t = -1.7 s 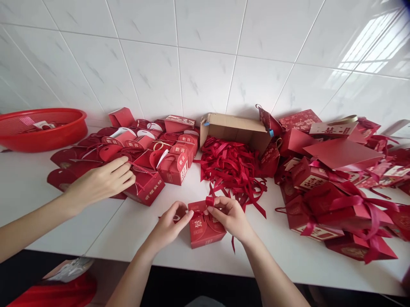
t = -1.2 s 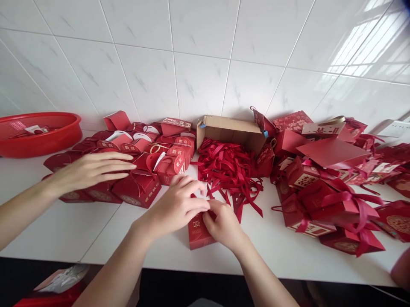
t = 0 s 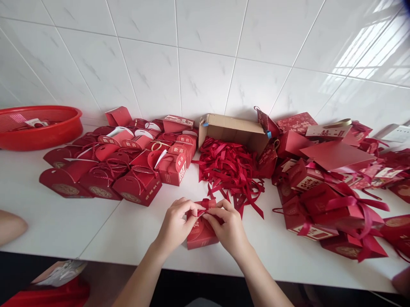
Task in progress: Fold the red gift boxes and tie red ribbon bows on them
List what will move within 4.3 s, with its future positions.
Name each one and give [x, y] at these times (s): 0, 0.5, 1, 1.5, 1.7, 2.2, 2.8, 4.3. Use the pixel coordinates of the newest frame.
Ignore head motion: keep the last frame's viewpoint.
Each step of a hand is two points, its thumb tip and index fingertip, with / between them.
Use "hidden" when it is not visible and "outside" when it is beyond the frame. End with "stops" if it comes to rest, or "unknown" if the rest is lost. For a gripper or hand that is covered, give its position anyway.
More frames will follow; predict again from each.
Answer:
red satin ribbon: [205, 206] [206, 204] [211, 221] [212, 228] [211, 229] [207, 234] [208, 239] [209, 229]
left hand: [194, 212]/[195, 219] [202, 207]/[199, 203] [201, 213]/[204, 217] [203, 215]/[205, 221] [200, 215]/[204, 220] [202, 216]/[202, 219] [206, 209]/[202, 216] [211, 220]/[206, 225]
right hand: [206, 214]/[203, 214] [206, 209]/[203, 216] [220, 216]/[217, 213] [214, 215]/[208, 214] [223, 220]/[208, 221] [224, 229]/[203, 232] [219, 227]/[201, 235] [219, 214]/[228, 225]

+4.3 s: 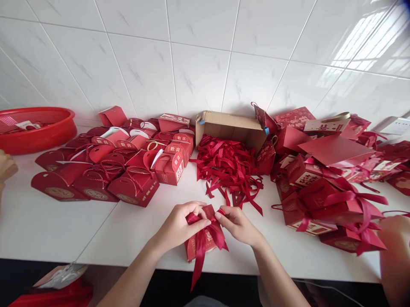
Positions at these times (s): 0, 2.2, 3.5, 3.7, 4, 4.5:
left hand: [208, 220]/[203, 225] [189, 219]/[184, 203] [190, 221]/[186, 210] [189, 221]/[186, 210] [190, 221]/[187, 211] [190, 223]/[189, 217]
right hand: [216, 214]/[226, 224] [368, 159]/[370, 152] unknown

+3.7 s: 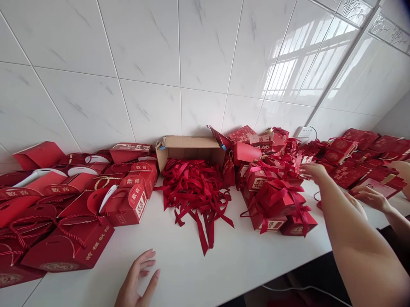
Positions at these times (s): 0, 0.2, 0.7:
left hand: [157, 268]/[152, 255] [157, 268]/[154, 256] [158, 271]/[157, 263]
right hand: [295, 160]/[295, 159] [281, 138]/[283, 135] unknown

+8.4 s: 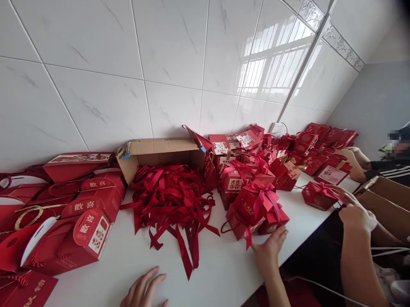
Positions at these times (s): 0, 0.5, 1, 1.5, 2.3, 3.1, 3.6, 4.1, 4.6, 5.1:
red gift box with cord handle: [22, 290] [22, 290] [22, 290] [22, 290] outside outside outside outside outside outside
red satin ribbon: hidden hidden hidden hidden [186, 267] [190, 276] [195, 284] [188, 284] [149, 262] [142, 267]
right hand: [244, 232]/[282, 225] [245, 226]/[291, 223] [232, 199]/[266, 191] [223, 273]/[243, 250] [190, 285]/[189, 294] unknown

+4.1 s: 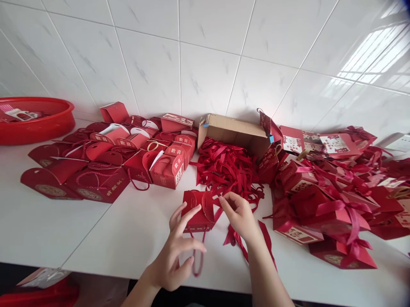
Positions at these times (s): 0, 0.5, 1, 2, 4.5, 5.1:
red gift box with cord handle: [199, 211] [200, 211] [200, 210] [197, 211] [204, 205] [204, 204]
red satin ribbon: [240, 235] [213, 202] [210, 202] [252, 224] [218, 194] [208, 192]
left hand: [193, 245]/[203, 248] [197, 206]/[200, 200] [199, 205]/[203, 202] [182, 205]/[182, 199] [186, 182]/[187, 184] [159, 184]/[159, 187]
right hand: [220, 197]/[223, 209] [212, 197]/[215, 208] [211, 196]/[215, 208] [286, 200]/[276, 211] [235, 190]/[227, 190] [254, 198]/[255, 201]

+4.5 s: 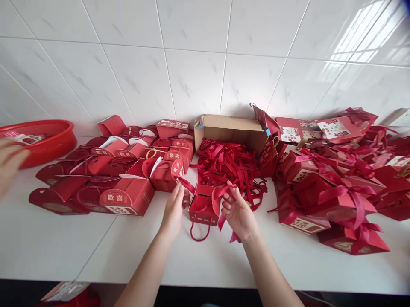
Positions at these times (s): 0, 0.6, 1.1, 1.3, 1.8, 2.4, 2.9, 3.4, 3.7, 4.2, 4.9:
red gift box with cord handle: [204, 206] [205, 205] [206, 212] [205, 215] [205, 218] [206, 215] [207, 211] [207, 210] [207, 211] [212, 217] [213, 219]
red satin ribbon: [218, 193] [208, 192] [216, 195] [218, 195] [216, 174] [206, 187] [209, 187] [207, 203] [208, 203] [213, 210] [210, 205]
left hand: [184, 185]/[187, 187] [160, 190]/[160, 193] [163, 172]/[157, 174] [173, 174]/[168, 175] [208, 182]/[208, 180] [201, 175]/[199, 172] [166, 183]/[164, 176] [191, 201]/[188, 195] [198, 199]/[191, 213] [195, 207]/[189, 208] [201, 211]/[199, 197]
right hand: [234, 187]/[227, 188] [254, 193]/[256, 195] [254, 172]/[255, 171] [248, 167]/[249, 169] [220, 173]/[215, 174] [226, 183]/[209, 186] [257, 180]/[249, 176] [229, 197]/[227, 189] [216, 201]/[224, 214] [236, 211]/[237, 219] [214, 202]/[212, 207]

